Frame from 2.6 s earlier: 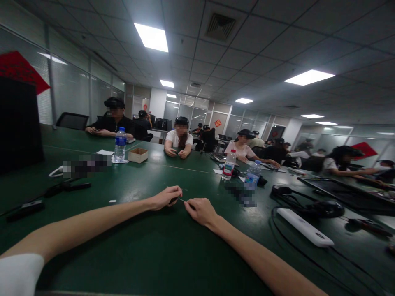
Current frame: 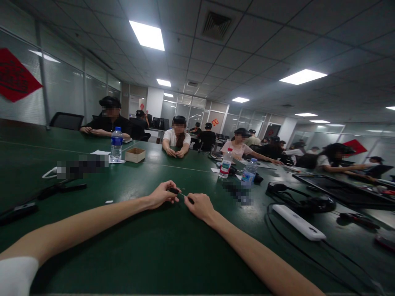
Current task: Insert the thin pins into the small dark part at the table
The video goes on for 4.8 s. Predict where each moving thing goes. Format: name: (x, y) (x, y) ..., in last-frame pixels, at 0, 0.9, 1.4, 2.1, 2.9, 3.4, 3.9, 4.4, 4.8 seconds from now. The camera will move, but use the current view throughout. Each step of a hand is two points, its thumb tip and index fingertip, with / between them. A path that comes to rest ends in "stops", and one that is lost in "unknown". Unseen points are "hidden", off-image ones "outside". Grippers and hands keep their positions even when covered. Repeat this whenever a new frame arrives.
left hand: (179, 195)/(176, 188) (182, 197)/(176, 193) (181, 198)/(175, 194) (181, 201)/(176, 194) stops

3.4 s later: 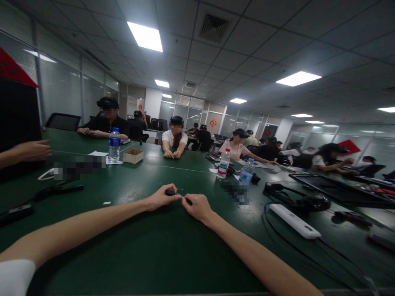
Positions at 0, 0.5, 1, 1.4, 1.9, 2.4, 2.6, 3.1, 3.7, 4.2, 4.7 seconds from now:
small dark part: (170, 192) (170, 192) (172, 194) (172, 194) (173, 195) (173, 197) (173, 198) (173, 198) (174, 200) (173, 201) (173, 204)
thin metal pin tool: (182, 196) (182, 195) (182, 195) (182, 196) (182, 196) (182, 197) (182, 197) (182, 197) (183, 200) (182, 200) (181, 204)
left hand: (181, 196)/(176, 194) (180, 196)/(177, 194) (180, 198)/(178, 196) (181, 198)/(177, 195) (181, 198)/(176, 198) (181, 199)/(175, 201) (181, 200)/(176, 202) (182, 201)/(176, 204) (182, 202)/(178, 205) (181, 203)/(177, 205) (180, 209)/(176, 209)

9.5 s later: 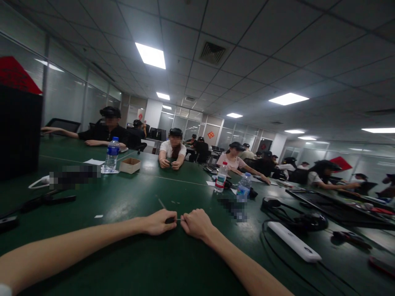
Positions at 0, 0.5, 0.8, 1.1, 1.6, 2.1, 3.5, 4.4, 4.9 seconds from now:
left hand: (177, 225)/(175, 225) (178, 225)/(175, 225) (177, 225)/(175, 224) (177, 225)/(175, 224) (154, 194)/(152, 193) (104, 179)/(102, 178) (108, 179)/(106, 176) stops

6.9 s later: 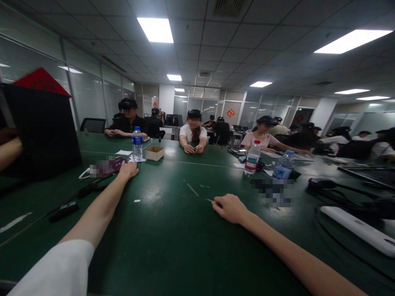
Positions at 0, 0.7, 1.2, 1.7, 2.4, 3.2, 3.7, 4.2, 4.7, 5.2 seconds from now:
left hand: (138, 168)/(135, 166) (138, 168)/(135, 166) (138, 167)/(135, 166) (138, 168)/(136, 166) (138, 168)/(136, 166) (153, 168)/(152, 167) (211, 206)/(205, 205) stops

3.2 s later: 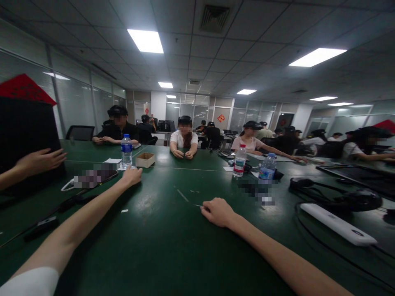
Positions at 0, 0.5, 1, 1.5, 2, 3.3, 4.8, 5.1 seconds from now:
left hand: (142, 175)/(141, 174) (199, 210)/(194, 209) (198, 208)/(192, 210) (198, 208)/(191, 210) (198, 210)/(192, 211) stops

